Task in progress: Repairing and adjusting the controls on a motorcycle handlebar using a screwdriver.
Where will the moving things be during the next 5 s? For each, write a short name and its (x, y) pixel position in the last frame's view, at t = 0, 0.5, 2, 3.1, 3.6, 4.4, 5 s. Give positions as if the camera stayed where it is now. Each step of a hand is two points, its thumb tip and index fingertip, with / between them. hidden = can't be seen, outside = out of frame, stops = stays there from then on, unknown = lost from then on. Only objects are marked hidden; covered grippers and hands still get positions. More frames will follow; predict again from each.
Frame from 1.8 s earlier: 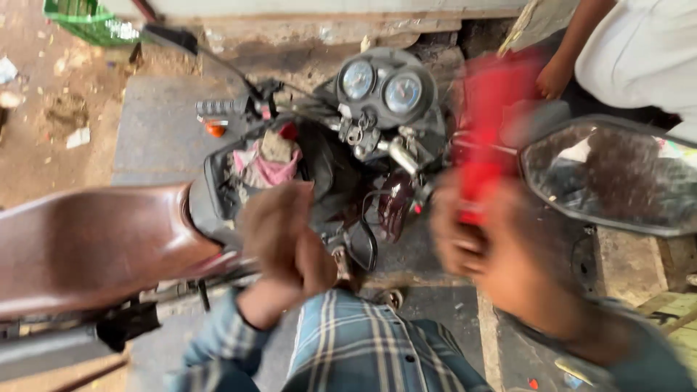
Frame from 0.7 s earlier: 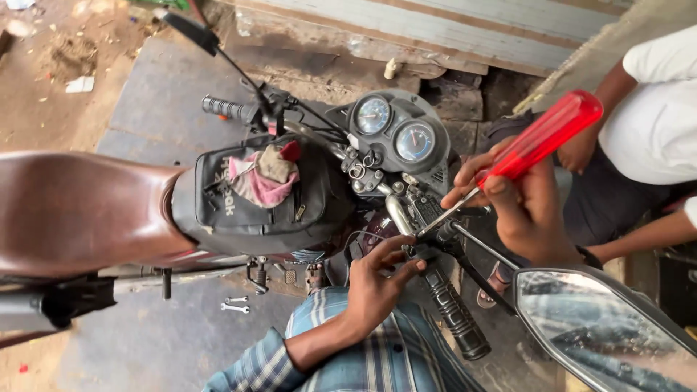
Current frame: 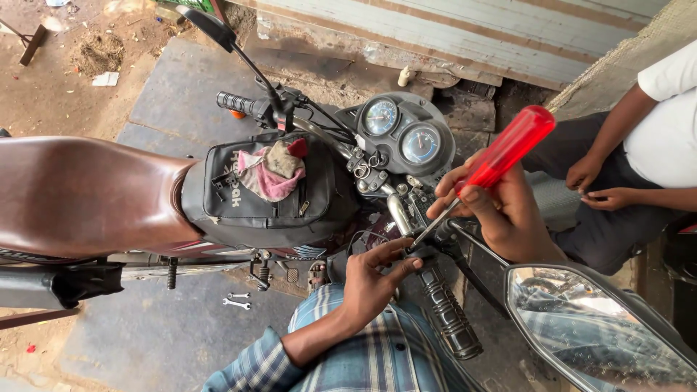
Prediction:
red-handled screwdriver: (487, 172) (485, 177) (497, 179) (496, 189) (489, 179) (475, 169) (446, 176)
left hand: (419, 264)/(411, 241) (420, 265)/(411, 243) (418, 261)/(398, 238) (417, 262)/(397, 244) (421, 265)/(402, 246) (419, 264)/(396, 245) (409, 266)/(383, 246)
right hand: (470, 187)/(472, 163) (461, 197)/(465, 167) (515, 174)/(503, 151) (500, 179)/(506, 140) (484, 181)/(502, 122) (473, 165)/(478, 106) (450, 174)/(449, 132)

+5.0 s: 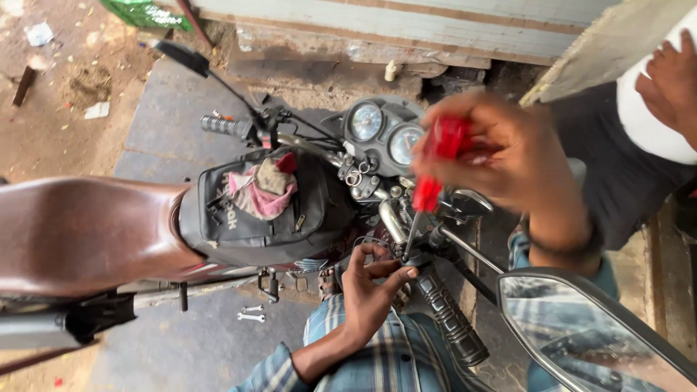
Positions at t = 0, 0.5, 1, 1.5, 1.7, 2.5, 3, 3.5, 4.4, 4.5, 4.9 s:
red-handled screwdriver: (429, 187) (476, 170) (536, 159) (619, 201) (633, 221) (613, 240) (612, 243) (609, 268) (591, 272) (590, 273) (603, 229)
left hand: (412, 270)/(385, 253) (234, 215)/(229, 207) (224, 226)/(225, 219) (435, 255)/(436, 241) (431, 257)/(436, 245) (419, 261)/(431, 254) (417, 261)/(430, 251) (402, 274)/(414, 248) (414, 260)/(413, 250) (410, 258)/(415, 253) (440, 206)/(465, 170)
right hand: (433, 184)/(426, 142) (459, 178)/(452, 148) (529, 136)/(534, 132) (663, 168)/(663, 164) (683, 187)/(671, 195) (664, 210)/(657, 217) (661, 219)/(642, 227) (664, 261)/(647, 268) (647, 264)/(628, 273) (648, 264)/(629, 274) (650, 229)/(637, 213)

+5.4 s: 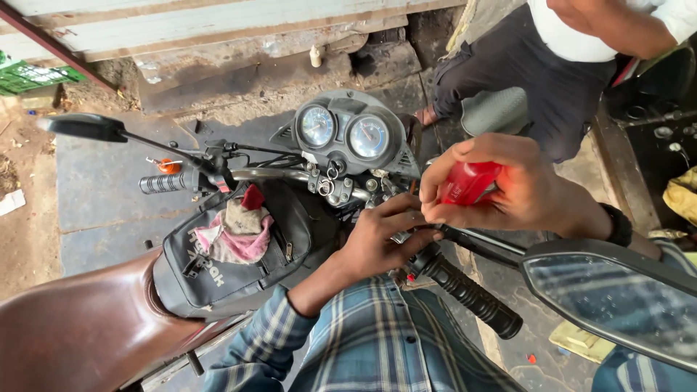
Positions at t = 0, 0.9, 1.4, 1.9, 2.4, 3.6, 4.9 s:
red-handled screwdriver: (463, 187) (458, 184) (446, 187) (450, 199) (452, 192) (448, 187) hidden
left hand: (434, 239)/(435, 221) (402, 232)/(393, 228) (421, 251)/(421, 256) stops
right hand: (441, 218)/(458, 147) (471, 188)/(460, 128) (454, 185)/(425, 153) (453, 208)/(437, 168) (438, 203)/(423, 163) (466, 180)/(433, 151) unknown

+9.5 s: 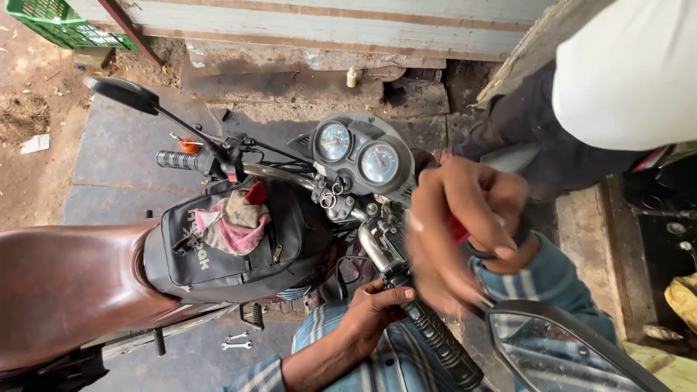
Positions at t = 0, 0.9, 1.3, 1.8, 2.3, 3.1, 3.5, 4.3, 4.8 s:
red-handled screwdriver: (454, 232) (431, 243) (414, 243) (419, 258) (442, 235) (432, 257) (420, 262) (418, 258) (405, 265)
right hand: (473, 228)/(478, 252) (449, 197)/(444, 228) (423, 173)/(406, 200) (446, 184)/(438, 220) (451, 228)/(459, 249) (526, 242)/(515, 245) (478, 260)/(479, 277) (489, 249)/(492, 253) (457, 248)/(464, 266)

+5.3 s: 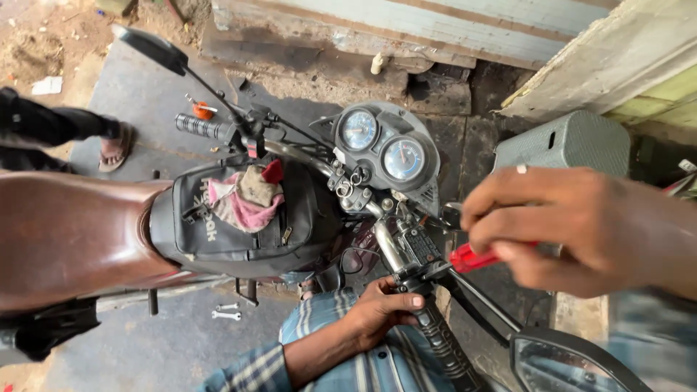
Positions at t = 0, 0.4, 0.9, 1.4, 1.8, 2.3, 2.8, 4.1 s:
red-handled screwdriver: (470, 257) (475, 267) (481, 279) (479, 285) (505, 327) (516, 325) (501, 309) (478, 293)
left hand: (420, 300)/(422, 286) (416, 300)/(421, 281) (413, 302)/(415, 286) (407, 300)/(417, 283) (405, 300)/(417, 281) (410, 302)/(422, 284) (419, 288)/(425, 269) (425, 282)/(423, 265)
right hand: (506, 243)/(491, 241) (522, 296)/(473, 254) (511, 312)/(484, 275) (502, 315)/(479, 277) (527, 366)/(507, 314) (516, 344)/(531, 316) (514, 336)/(517, 297) (504, 323)/(486, 279)

